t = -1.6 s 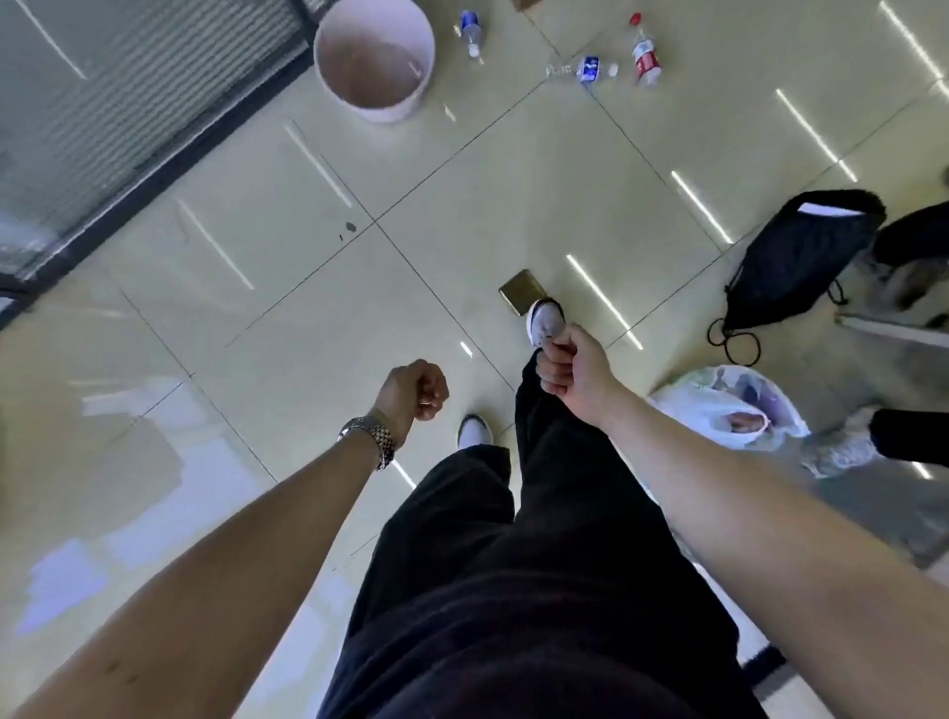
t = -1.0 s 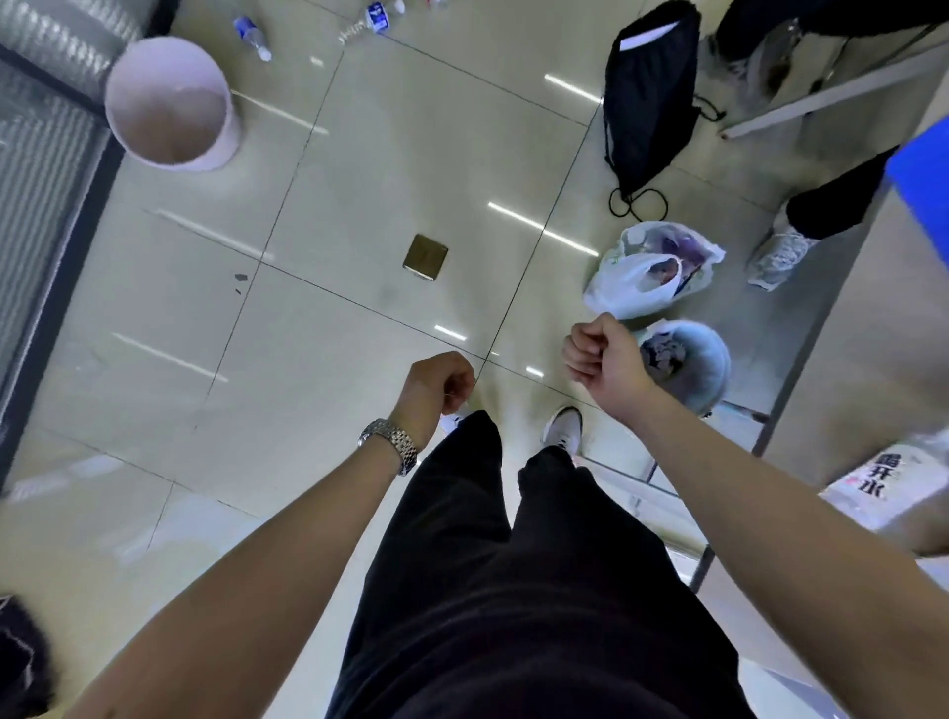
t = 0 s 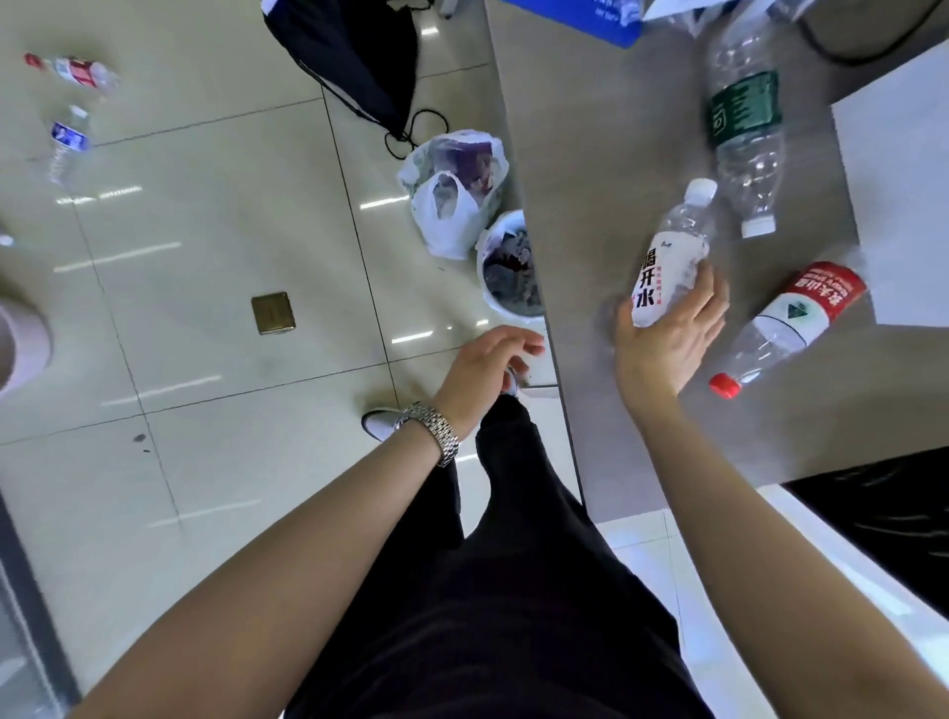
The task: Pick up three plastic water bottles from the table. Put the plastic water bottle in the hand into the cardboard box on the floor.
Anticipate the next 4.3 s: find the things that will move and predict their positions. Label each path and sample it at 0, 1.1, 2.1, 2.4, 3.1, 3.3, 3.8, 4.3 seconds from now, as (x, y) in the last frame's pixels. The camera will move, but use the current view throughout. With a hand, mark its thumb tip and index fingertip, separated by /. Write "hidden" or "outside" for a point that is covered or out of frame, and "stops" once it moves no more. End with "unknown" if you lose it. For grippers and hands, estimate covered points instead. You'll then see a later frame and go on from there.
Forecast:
white-label plastic bottle with white cap: (670, 270) (614, 348) (613, 320) (593, 330) (466, 341) (371, 361) (112, 454) outside
red-and-white-label plastic bottle with green logo: (793, 317) (812, 313) (672, 329) (650, 335) (527, 343) (427, 354) (139, 428) outside
green-label plastic bottle: (746, 123) (746, 123) (746, 123) (746, 123) (659, 235) (560, 254) (253, 315) outside
left hand: (517, 345)/(541, 348) (660, 322)/(639, 326) (639, 270)/(664, 286) (611, 275)/(643, 290) (462, 297)/(516, 290) (346, 317)/(424, 302) (25, 429)/(146, 372) outside
right hand: (633, 300)/(701, 270) (740, 337)/(803, 356) (701, 321)/(726, 310) (736, 212)/(804, 205) (656, 324)/(674, 305) (578, 339)/(584, 317) (336, 371)/(353, 348) (83, 369)/(101, 391)

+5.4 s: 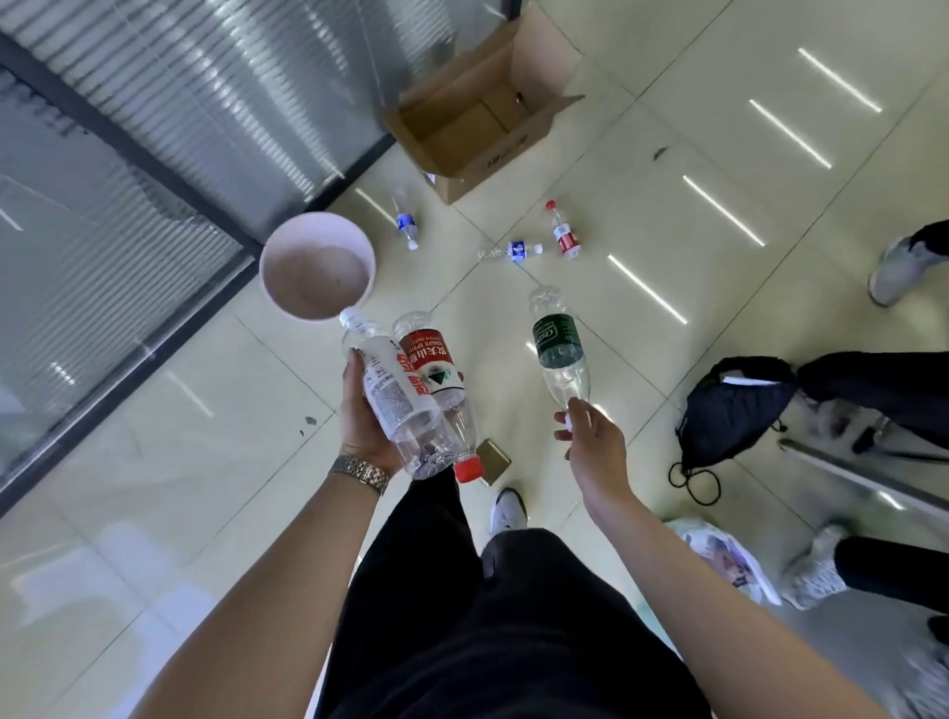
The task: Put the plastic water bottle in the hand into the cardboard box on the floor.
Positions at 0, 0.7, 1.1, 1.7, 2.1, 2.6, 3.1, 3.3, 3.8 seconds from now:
white-label plastic bottle with white cap: (396, 391) (360, 276) (373, 240) (405, 174) (420, 143) (437, 139) (426, 148) (430, 149) (447, 142)
red-and-white-label plastic bottle with green logo: (437, 385) (402, 276) (411, 237) (441, 174) (453, 147) (466, 137) (515, 146) (510, 135) (482, 119)
green-label plastic bottle: (559, 348) (518, 283) (515, 239) (504, 162) (506, 135) stops
left hand: (373, 342)/(438, 349) (312, 169)/(380, 199) (339, 108)/(398, 153) (403, 35)/(444, 74) (418, 16)/(453, 47) (439, 31)/(458, 62) (434, 68)/(444, 97) (428, 84)/(445, 103) (444, 112)/(450, 119)
right hand: (578, 404)/(559, 411) (509, 276)/(498, 290) (512, 199)/(502, 210) (513, 82)/(510, 102) (508, 65)/(501, 75) (490, 101)/(477, 114) (514, 111)/(506, 137) (521, 110)/(504, 133) (538, 157)/(535, 164)

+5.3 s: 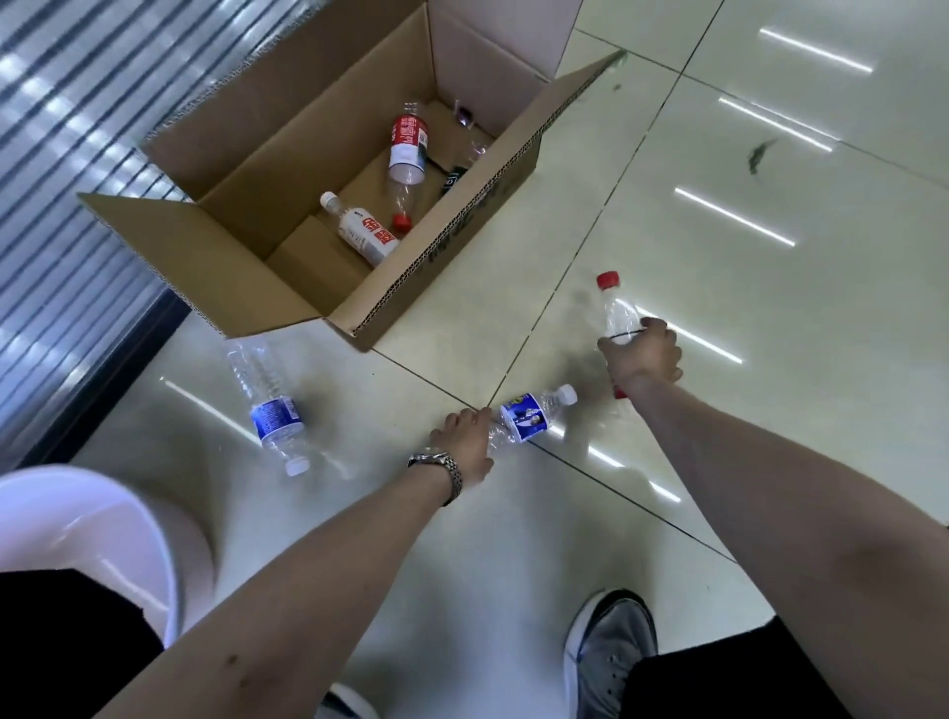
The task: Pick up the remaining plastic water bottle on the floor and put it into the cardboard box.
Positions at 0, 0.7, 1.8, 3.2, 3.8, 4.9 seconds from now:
red-capped plastic bottle with picture label: (623, 335) (551, 80) (378, 195) stops
blue-label plastic bottle: (515, 421) (491, 357) (263, 186) (291, 269) stops
blue-label plastic bottle: (270, 408) (270, 408) (270, 408) (247, 407) (261, 409) (335, 224)
left hand: (487, 459)/(487, 411) (459, 411)/(448, 341) (258, 247)/(197, 184) (210, 295)/(207, 279) (191, 285)/(223, 287) (192, 304)/(201, 285)
right hand: (603, 340)/(642, 324) (520, 71)/(580, 30) (522, 181)/(516, 208) (261, 443)/(294, 413) (319, 420)/(335, 374) (393, 227)/(417, 184)

